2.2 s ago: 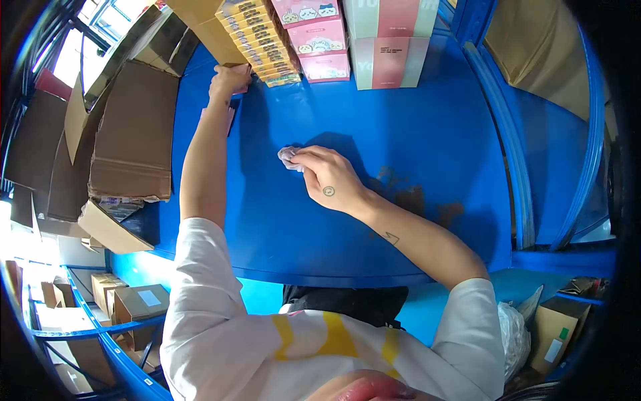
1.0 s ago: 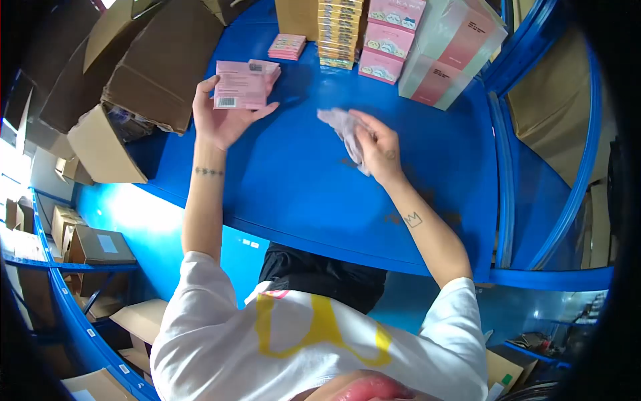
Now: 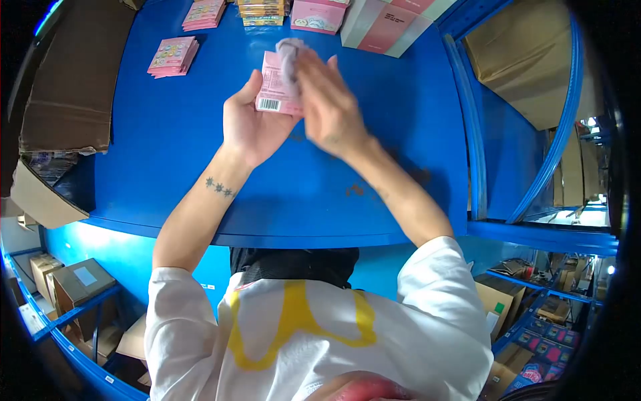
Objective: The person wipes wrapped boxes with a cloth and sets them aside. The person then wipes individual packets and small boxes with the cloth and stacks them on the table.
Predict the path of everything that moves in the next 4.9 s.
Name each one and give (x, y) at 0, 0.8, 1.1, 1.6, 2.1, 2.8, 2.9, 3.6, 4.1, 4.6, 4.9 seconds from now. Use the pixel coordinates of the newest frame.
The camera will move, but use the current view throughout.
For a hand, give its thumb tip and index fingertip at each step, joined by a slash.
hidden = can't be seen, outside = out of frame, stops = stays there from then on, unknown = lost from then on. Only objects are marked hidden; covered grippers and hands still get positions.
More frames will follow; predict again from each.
light purple cloth: (289, 58) (353, 59) (256, 90) (256, 98) (258, 132) (258, 133) (258, 133) (256, 128) stops
pink packet: (280, 84) (281, 92) (286, 84) (284, 86) (207, 67) (198, 83) (193, 79) (211, 7) (212, 8) (214, 7) (208, 7)
left hand: (244, 79)/(277, 67) (268, 84)/(290, 85) (248, 77)/(289, 75) (246, 76)/(291, 76) (185, 64)/(220, 53) (172, 66)/(213, 51) (167, 63)/(209, 46) outside/(193, 4) (228, 2)/(191, 10) (230, 3)/(191, 6) (207, 7)/(171, 5)
right hand: (279, 115)/(260, 98) (368, 69)/(362, 37) (281, 127)/(258, 110) (280, 134)/(261, 121) (283, 147)/(262, 141) stops

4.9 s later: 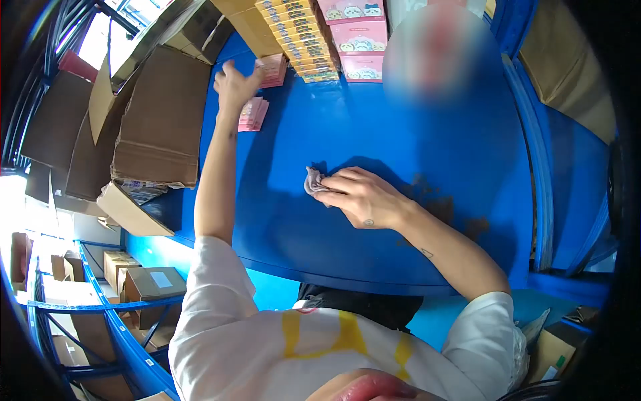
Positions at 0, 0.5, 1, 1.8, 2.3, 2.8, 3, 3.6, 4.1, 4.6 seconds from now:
light purple cloth: (312, 181) (311, 185) (338, 132) (326, 131) (306, 159) (314, 150) (318, 163) (320, 154) (324, 138) (318, 166)
pink packet: (251, 112) (248, 101) (357, 139) (336, 171) (337, 148) (339, 140) (341, 145) (328, 155) (323, 180) (343, 167)
left hand: (266, 70)/(236, 68) (261, 110)/(242, 97) (323, 142)/(346, 122) (317, 163)/(345, 145) (307, 161)/(331, 145) (307, 164)/(331, 149) (307, 161)/(330, 145) (304, 160)/(327, 141) (305, 158)/(328, 148) (307, 152)/(329, 145)
right hand: (335, 200)/(319, 195) (333, 200)/(314, 197) (339, 182)/(329, 158) (341, 181)/(322, 160) (327, 194)/(305, 174) (338, 184)/(321, 166) (339, 190)/(327, 174) (337, 187)/(320, 165) (344, 178)/(322, 157) (335, 187)/(318, 168)

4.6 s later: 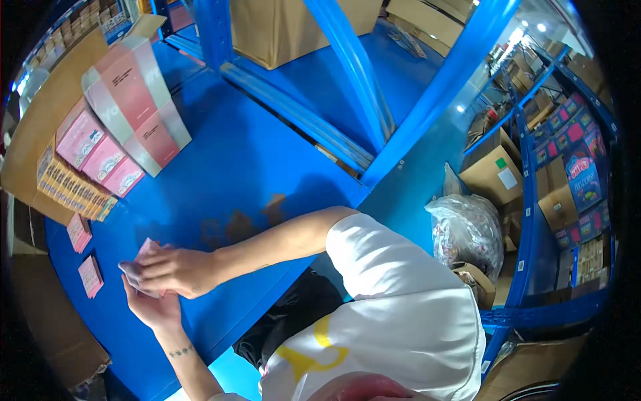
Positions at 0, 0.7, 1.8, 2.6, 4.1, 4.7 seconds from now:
light purple cloth: (133, 274) (150, 240) (151, 244) (152, 245) (112, 274) (133, 235)
pink packet: (150, 261) (132, 278) (71, 219) (79, 221) stops
pink packet: (90, 276) (90, 276) (90, 276) (90, 276) (113, 267) (110, 280)
left hand: (126, 270)/(130, 254) (120, 278)/(125, 259) (77, 214)/(61, 229) (75, 215)/(59, 231) (109, 275)/(111, 252) (105, 275)/(110, 251)
right hand: (154, 277)/(134, 275) (167, 238)/(150, 235) (170, 239)/(150, 240) (173, 240)/(152, 242) (128, 271)/(105, 263) (133, 222)/(113, 217)

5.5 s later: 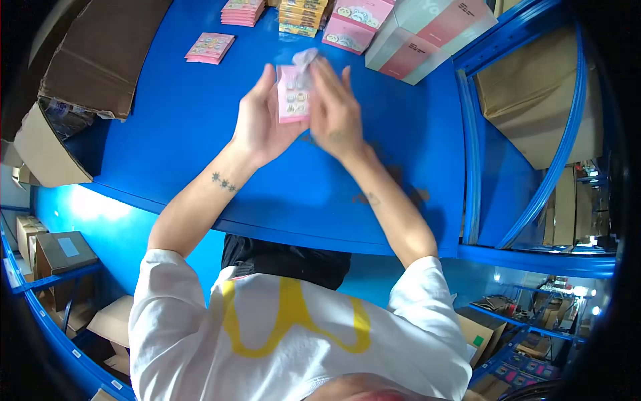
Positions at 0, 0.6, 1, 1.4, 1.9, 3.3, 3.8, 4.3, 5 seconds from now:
light purple cloth: (306, 62) (307, 110) (309, 125) (275, 103) (277, 101) (329, 82) (320, 62) (293, 88) (340, 93)
pink packet: (294, 94) (290, 94) (304, 83) outside (252, 0) stops
pink packet: (210, 46) (210, 46) (210, 46) (210, 46) (210, 46) (257, 57) (306, 88) (313, 85) (322, 86)
left hand: (263, 71)/(304, 71) (272, 73)/(272, 75) (303, 102)/(288, 73) outside outside/(237, 0) (243, 34)/(280, 27) (305, 64)/(334, 64) (293, 71)/(323, 67) (301, 72)/(327, 77)
right hand: (301, 108)/(291, 82) (309, 100)/(304, 83) (312, 99)/(305, 84) (281, 119)/(277, 100) (283, 120)/(279, 101) (318, 100)/(325, 75) (330, 93)/(328, 65) (320, 99)/(315, 77) (344, 92)/(343, 71)

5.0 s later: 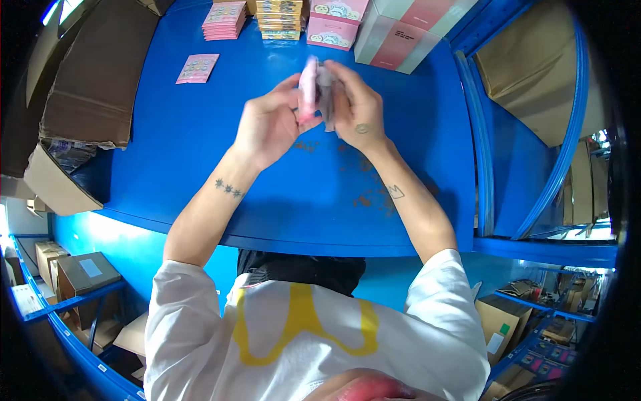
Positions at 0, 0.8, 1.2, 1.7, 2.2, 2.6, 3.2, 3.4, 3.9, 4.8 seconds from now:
light purple cloth: (325, 95) (317, 81) (321, 111) (307, 118) (291, 115) (293, 115) (291, 115) (291, 115) (291, 116) (333, 72)
pink packet: (309, 90) (308, 72) (297, 92) (298, 77) (215, 10) (230, 10) (232, 13) (231, 12) (226, 11) (226, 11)
pink packet: (197, 68) (197, 68) (197, 68) (197, 68) (197, 68) (197, 68) (197, 68) (197, 68) (197, 68) (304, 96)
left hand: (281, 81)/(310, 81) (291, 87)/(306, 81) (290, 89)/(278, 78) (303, 93)/(290, 87) (230, 17)/(204, 19) (247, 3)/(216, 12) (250, 2)/(216, 9) (251, 3)/(212, 8) (231, 15)/(197, 11) (277, 79)/(309, 68)
right hand: (330, 94)/(325, 72) (309, 103)/(295, 86) (332, 100)/(322, 80) (314, 108)/(309, 82) (300, 117)/(289, 96) (302, 113)/(290, 94) (299, 114)/(286, 96) (299, 116)/(286, 98) (300, 118)/(286, 99) (324, 105)/(334, 68)

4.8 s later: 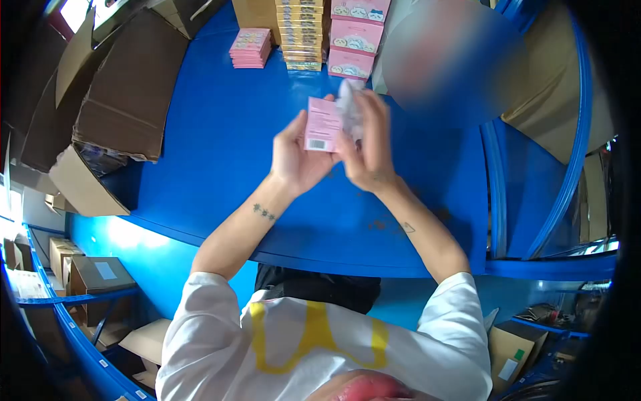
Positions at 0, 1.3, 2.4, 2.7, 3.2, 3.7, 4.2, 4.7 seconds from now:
light purple cloth: (350, 104) (291, 147) (319, 113) (326, 105) (311, 136) (296, 145) stops
pink packet: (324, 125) (316, 119) (319, 120) (308, 124) (299, 103) (247, 30) (259, 37) (257, 36)
left hand: (300, 110)/(329, 100) (286, 115)/(314, 102) (279, 112)/(310, 108) (304, 127)/(308, 117) (299, 119)/(287, 112) (259, 34)/(235, 36) (270, 32)/(246, 32) (267, 31)/(240, 23)
right hand: (342, 135)/(350, 101) (313, 162)/(298, 152) (297, 152)/(281, 131) (333, 126)/(325, 104) (317, 142)/(308, 119) (307, 150)/(295, 130) stops

